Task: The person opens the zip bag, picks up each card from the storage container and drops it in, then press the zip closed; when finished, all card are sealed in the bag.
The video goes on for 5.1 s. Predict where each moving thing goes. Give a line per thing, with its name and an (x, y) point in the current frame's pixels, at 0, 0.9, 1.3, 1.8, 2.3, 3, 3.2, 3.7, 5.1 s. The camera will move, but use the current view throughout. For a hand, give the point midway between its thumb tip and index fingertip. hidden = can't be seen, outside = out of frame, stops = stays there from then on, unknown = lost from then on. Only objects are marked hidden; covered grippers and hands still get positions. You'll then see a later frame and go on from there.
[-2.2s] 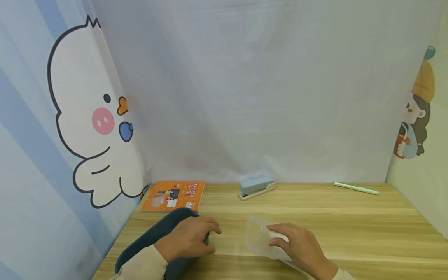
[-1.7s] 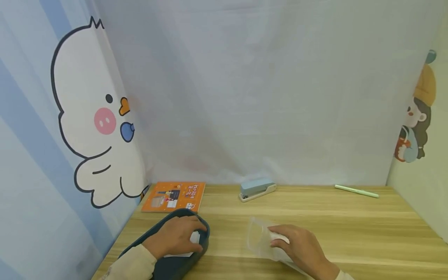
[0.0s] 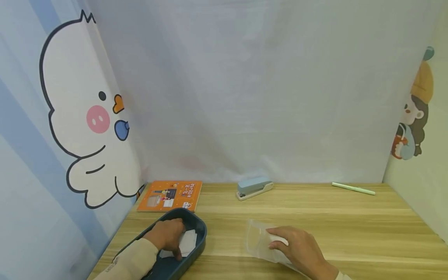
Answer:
white paper card: (179, 243) (177, 240) (175, 238) (176, 230) (192, 225) (212, 230) (220, 233) (232, 238) (254, 244)
left hand: (182, 241) (180, 238) (176, 236) (178, 227) (194, 222) (212, 227) (217, 231) (226, 238) (235, 243)

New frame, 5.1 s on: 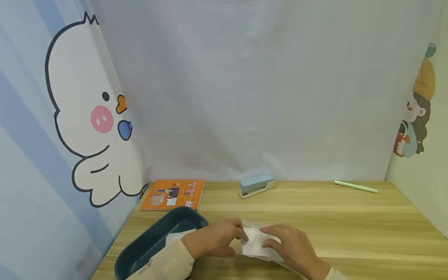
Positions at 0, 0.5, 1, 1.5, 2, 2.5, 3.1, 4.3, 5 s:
white paper card: (256, 242) (265, 241) hidden hidden hidden hidden hidden hidden hidden
white paper card: (180, 239) (180, 239) (180, 239) (180, 239) (180, 239) (182, 243) (183, 243) (183, 224) (222, 240)
left hand: (238, 241) (240, 239) (229, 238) (214, 233) (199, 228) (190, 234) (183, 241) (185, 223) (218, 237)

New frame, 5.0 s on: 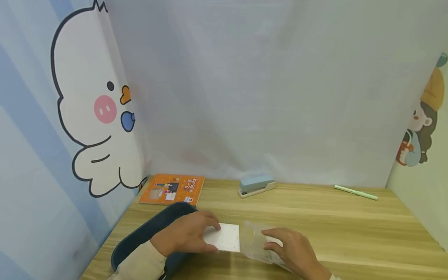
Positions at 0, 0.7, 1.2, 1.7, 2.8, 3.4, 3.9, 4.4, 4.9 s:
white paper card: (223, 237) (226, 238) (236, 241) (240, 240) (255, 243) (263, 244) hidden hidden hidden
left hand: (216, 235) (220, 236) (223, 243) (225, 240) (235, 245) (235, 243) (215, 229) (192, 227) (183, 233)
right hand: (258, 234) (257, 233) (253, 234) (253, 234) (250, 232) (250, 231) (253, 231) stops

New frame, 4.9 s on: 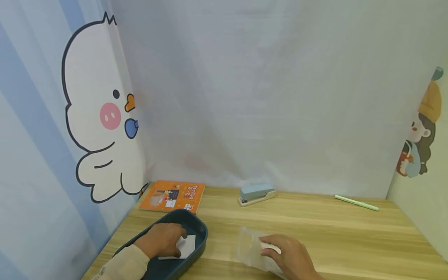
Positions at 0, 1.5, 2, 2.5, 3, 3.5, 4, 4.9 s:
white paper card: (178, 247) (179, 241) (178, 236) (186, 230) (196, 226) (210, 234) (224, 242) (239, 249)
left hand: (182, 241) (172, 243) (172, 236) (181, 229) (192, 225) (205, 233) (217, 239) (221, 254)

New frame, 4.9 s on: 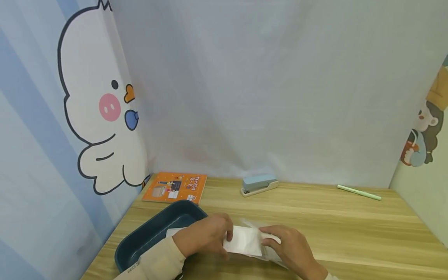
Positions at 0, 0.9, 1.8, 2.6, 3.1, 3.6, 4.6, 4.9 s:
white paper card: (243, 240) (252, 240) (266, 242) hidden hidden hidden hidden hidden
white paper card: (176, 234) (176, 234) (176, 234) (176, 234) (176, 234) (176, 234) (183, 240) (183, 240)
left hand: (225, 244) (234, 235) (242, 239) (227, 234) (204, 227) (189, 229) (175, 238) (175, 238)

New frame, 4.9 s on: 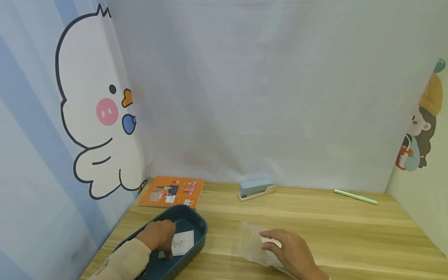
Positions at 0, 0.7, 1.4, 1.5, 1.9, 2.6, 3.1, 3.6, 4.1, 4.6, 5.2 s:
white paper card: (178, 244) (177, 245) (177, 248) (178, 246) (181, 244) (174, 234) (181, 230) (195, 226) (219, 235) (227, 240) (242, 245)
left hand: (172, 243) (171, 243) (175, 239) (176, 238) (177, 242) (170, 234) (177, 228) (190, 224) (211, 233) (220, 236) (228, 248)

